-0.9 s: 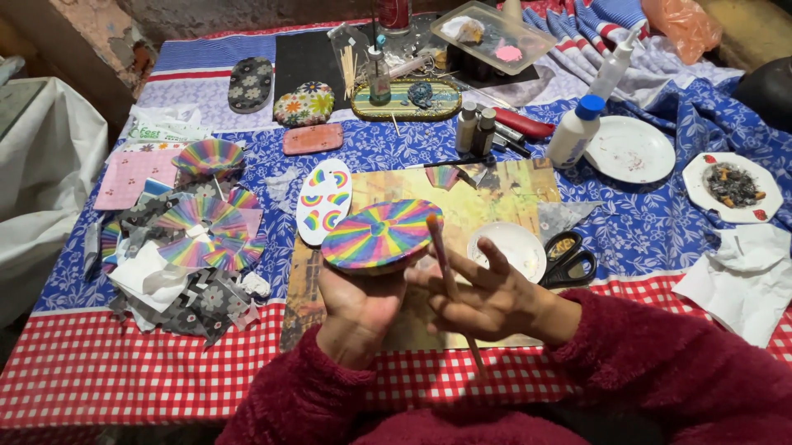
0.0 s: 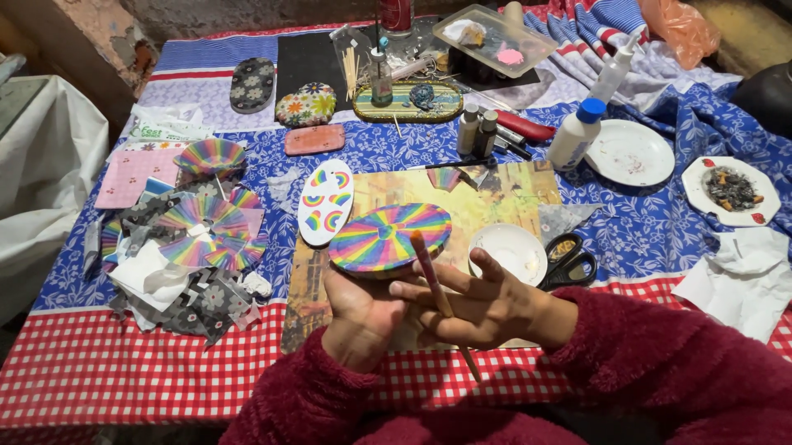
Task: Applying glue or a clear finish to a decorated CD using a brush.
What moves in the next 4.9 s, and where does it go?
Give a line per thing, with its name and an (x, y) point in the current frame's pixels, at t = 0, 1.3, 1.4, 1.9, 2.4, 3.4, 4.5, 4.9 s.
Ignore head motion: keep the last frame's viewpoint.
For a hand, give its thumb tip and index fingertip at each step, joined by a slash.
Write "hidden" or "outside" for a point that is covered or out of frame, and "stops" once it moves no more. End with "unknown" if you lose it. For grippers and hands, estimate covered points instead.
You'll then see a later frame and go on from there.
rainbow-striped decorated CD: (390, 236) (389, 235) (385, 235) (392, 238) (396, 237) (392, 230) (369, 220) (352, 218)
wooden-handled paintbrush: (445, 308) (499, 300) (541, 282) (593, 265) (563, 280) (524, 311) (500, 263) (551, 283)
left hand: (351, 232)/(403, 216) (340, 231)/(377, 208) (335, 235)/(368, 209) (337, 233)/(383, 203) (321, 236)/(384, 203) (319, 241)/(397, 216) (305, 249)/(348, 206) (296, 252)/(310, 201)
right hand: (424, 326)/(439, 317) (459, 331)/(461, 296) (488, 302)/(501, 283) (536, 289)/(556, 256) (511, 317)/(522, 279) (419, 286)/(444, 299) (427, 263)/(447, 279) (442, 282)/(494, 286)

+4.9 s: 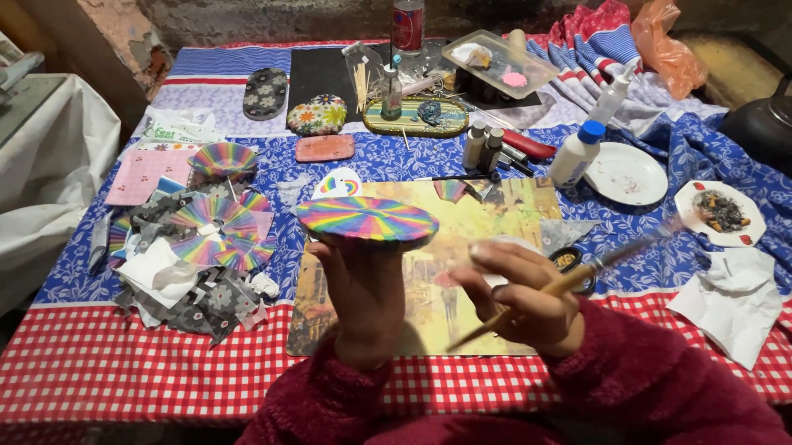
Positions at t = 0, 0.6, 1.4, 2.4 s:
wooden-handled paintbrush: (562, 284) (459, 303) (449, 294) (465, 306)
left hand: (309, 252)/(325, 203) (302, 261)/(324, 204) (317, 267)/(333, 217) (303, 252)/(338, 204)
right hand: (455, 283)/(506, 287) (409, 347)/(438, 311) (398, 331)/(431, 305) (415, 325)/(444, 308)

